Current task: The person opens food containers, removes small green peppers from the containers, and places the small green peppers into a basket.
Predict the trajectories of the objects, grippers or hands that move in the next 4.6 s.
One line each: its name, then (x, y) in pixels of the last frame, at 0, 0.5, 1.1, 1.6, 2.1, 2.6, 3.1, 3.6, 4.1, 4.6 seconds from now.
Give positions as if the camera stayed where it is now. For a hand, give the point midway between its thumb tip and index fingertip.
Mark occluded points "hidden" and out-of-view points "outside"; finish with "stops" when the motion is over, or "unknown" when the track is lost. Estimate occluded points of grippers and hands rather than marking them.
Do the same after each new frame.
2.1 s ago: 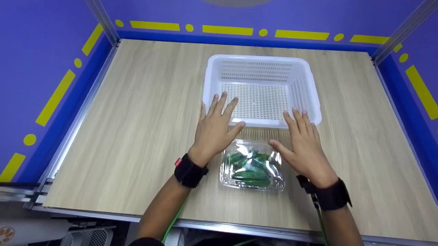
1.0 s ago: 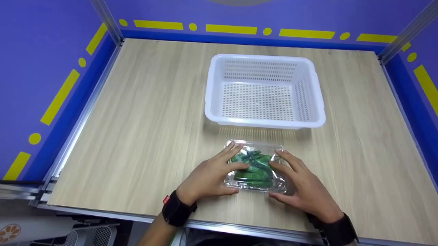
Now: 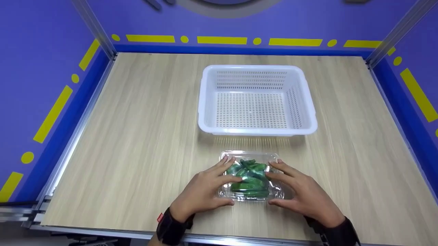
left hand: (241, 193) (240, 192) (238, 193) (237, 193) (242, 193) (242, 192) (241, 191) (240, 191) (238, 190) (238, 184)

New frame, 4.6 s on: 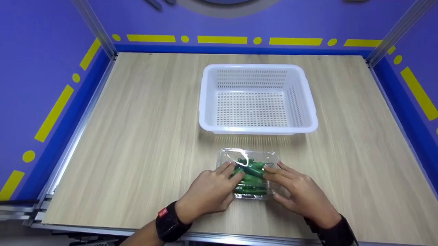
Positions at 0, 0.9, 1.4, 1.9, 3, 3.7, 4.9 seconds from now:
clear plastic clamshell container: (249, 174) (248, 174) (249, 174) (249, 185) (248, 185) (245, 197) (243, 180)
curved small green pepper: hidden (252, 171) (252, 171) (251, 183) (250, 185) (248, 199) (245, 186)
straight small green pepper: hidden (247, 179) (247, 179) (247, 192) (241, 189) (239, 203) (236, 183)
left hand: (239, 182) (232, 156) (229, 148) (224, 153) (224, 170) (213, 191) (215, 171)
right hand: (270, 186) (280, 156) (280, 146) (282, 150) (277, 201) (275, 201) (305, 191)

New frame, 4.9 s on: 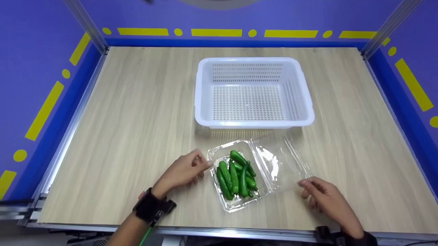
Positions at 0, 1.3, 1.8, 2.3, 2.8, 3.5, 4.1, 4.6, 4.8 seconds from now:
clear plastic clamshell container: (241, 174) (242, 165) stops
curved small green pepper: (243, 180) (242, 174) (242, 174) (240, 175) (240, 174) (241, 153) (245, 140) (259, 120) (262, 115)
straight small green pepper: (234, 178) (234, 167) stops
left hand: (212, 167) (207, 146) (200, 96) (207, 99) stops
right hand: (302, 183) (275, 170) (250, 154) (250, 167) (247, 169) (249, 155) (253, 145) (267, 126) (270, 120)

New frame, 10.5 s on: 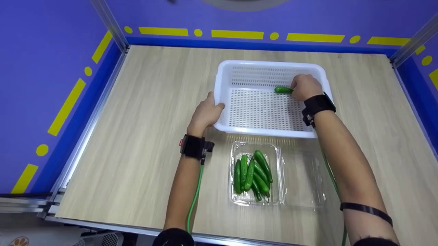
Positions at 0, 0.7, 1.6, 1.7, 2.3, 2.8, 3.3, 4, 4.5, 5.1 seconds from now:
right hand: (296, 94) (295, 85) (284, 99) (280, 105) (266, 142) (254, 166) (254, 169) (252, 170) (255, 171) (260, 175)

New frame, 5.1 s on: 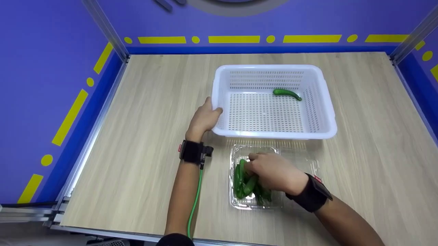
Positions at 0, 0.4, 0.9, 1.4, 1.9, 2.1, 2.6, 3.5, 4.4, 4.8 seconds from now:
straight small green pepper: (251, 183) (253, 179) (254, 174) (267, 151) (282, 134) (283, 131) (288, 123) (290, 100) (292, 91) (290, 89)
right hand: (260, 178) (262, 173) (265, 168) (276, 152) (291, 136) (293, 134) (297, 126) (300, 105) (302, 96) (299, 93)

